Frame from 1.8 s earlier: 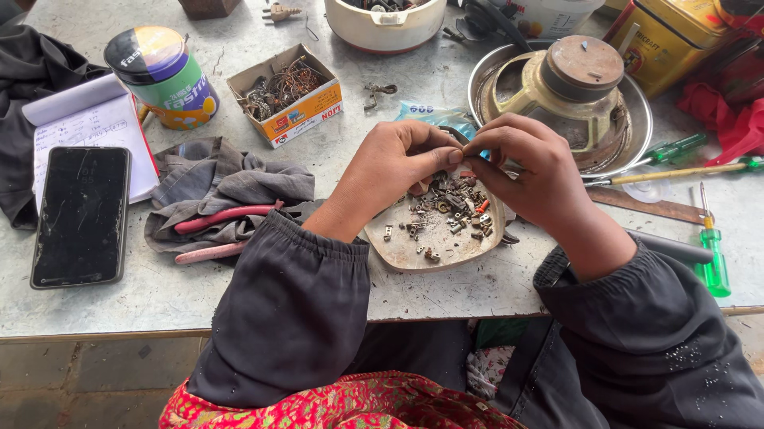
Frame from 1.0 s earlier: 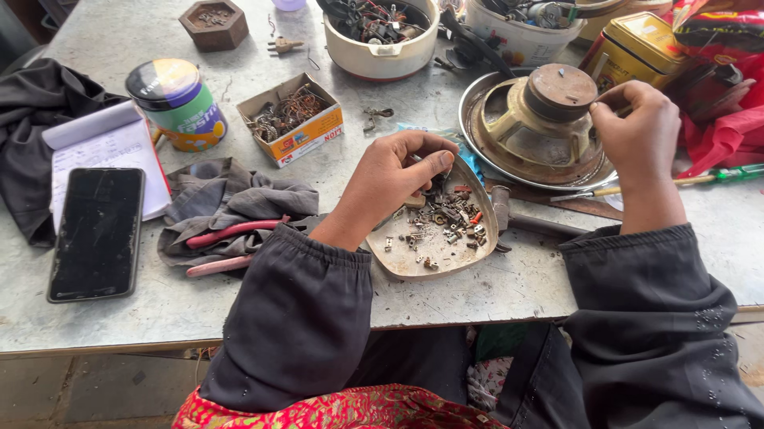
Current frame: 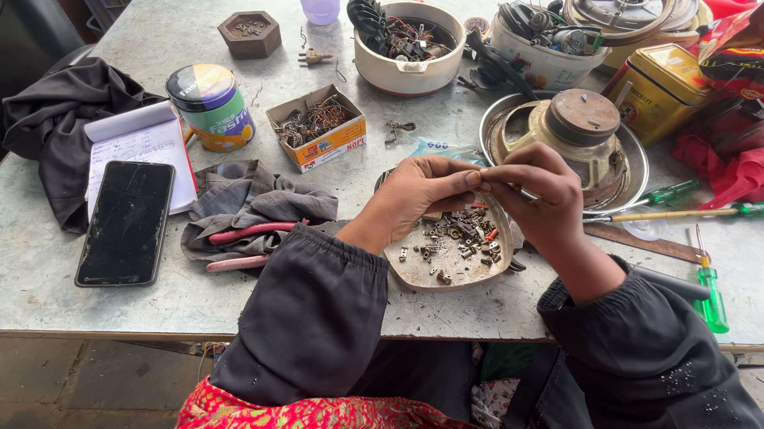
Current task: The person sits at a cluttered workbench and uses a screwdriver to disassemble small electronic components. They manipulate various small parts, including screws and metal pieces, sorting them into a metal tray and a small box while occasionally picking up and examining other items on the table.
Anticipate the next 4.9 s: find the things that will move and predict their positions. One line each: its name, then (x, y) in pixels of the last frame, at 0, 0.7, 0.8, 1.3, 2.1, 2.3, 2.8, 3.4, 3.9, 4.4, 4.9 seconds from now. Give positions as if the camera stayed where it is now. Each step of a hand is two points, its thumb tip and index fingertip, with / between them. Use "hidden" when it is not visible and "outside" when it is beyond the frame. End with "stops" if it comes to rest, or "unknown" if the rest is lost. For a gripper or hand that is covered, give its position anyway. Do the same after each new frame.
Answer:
small metal clip: hidden hidden hidden (468, 235) (480, 187) (534, 163) (615, 133) (621, 121) (623, 123) (697, 145) hidden
left hand: (469, 173)/(481, 174) (337, 100)/(334, 103) (312, 108)/(308, 107) (432, 224)/(439, 213) (453, 232)/(462, 224) (458, 241)/(458, 230) (461, 248)/(460, 237) (470, 237)/(471, 222) (472, 233)/(475, 217) (469, 214)/(473, 201) (469, 197)/(476, 186)
right hand: (483, 184)/(485, 169) (490, 169)/(485, 149) (485, 184)/(476, 171) (479, 240)/(465, 234) (500, 197)/(485, 183) (553, 166)/(546, 148) (623, 135)/(626, 128) (629, 121)/(631, 112) (639, 124)/(631, 115) (707, 162)/(725, 160) (647, 368)/(649, 360)

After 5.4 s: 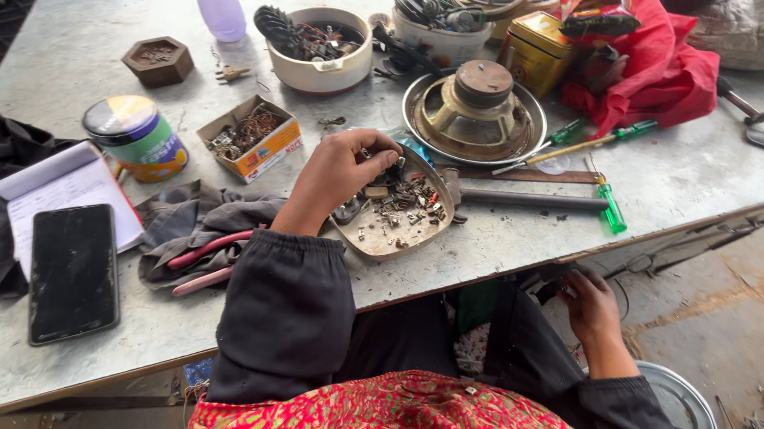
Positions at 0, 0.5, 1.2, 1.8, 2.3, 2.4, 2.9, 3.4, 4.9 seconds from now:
small metal fragment: hidden hidden (363, 206) (455, 130) (514, 82) (514, 81) (518, 73) (395, 113) (293, 71)
left hand: (395, 157)/(396, 149) (391, 158)/(397, 137) (262, 99)/(257, 93) (273, 105)/(267, 100) (281, 101)/(270, 89) (279, 101)/(269, 88) (286, 100)/(276, 89) (379, 123)/(380, 115) (299, 91)/(285, 68)
right hand: (580, 275)/(579, 267) (558, 213)/(569, 202) (373, 210)/(365, 201) (403, 172)/(398, 158) (518, 76)/(524, 72) (520, 78)/(525, 75) (525, 74)/(525, 75) (413, 112)/(409, 105) (403, 163)/(399, 155)

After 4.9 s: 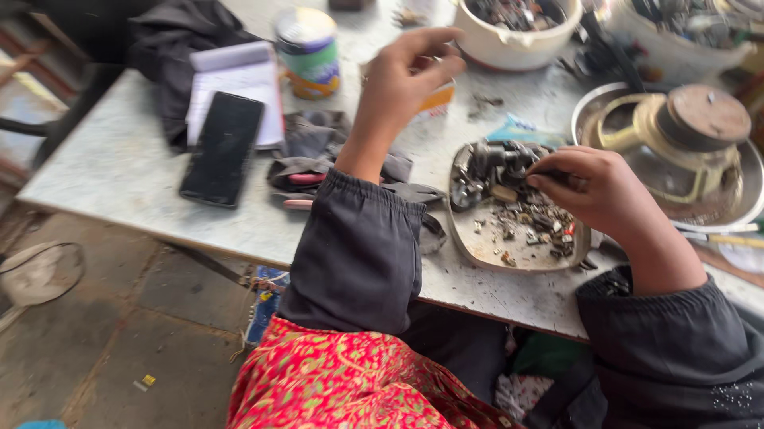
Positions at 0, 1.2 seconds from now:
left hand: (452, 73)/(448, 43) (218, 177)/(135, 128)
right hand: (531, 188)/(530, 177) (534, 169)/(533, 155)

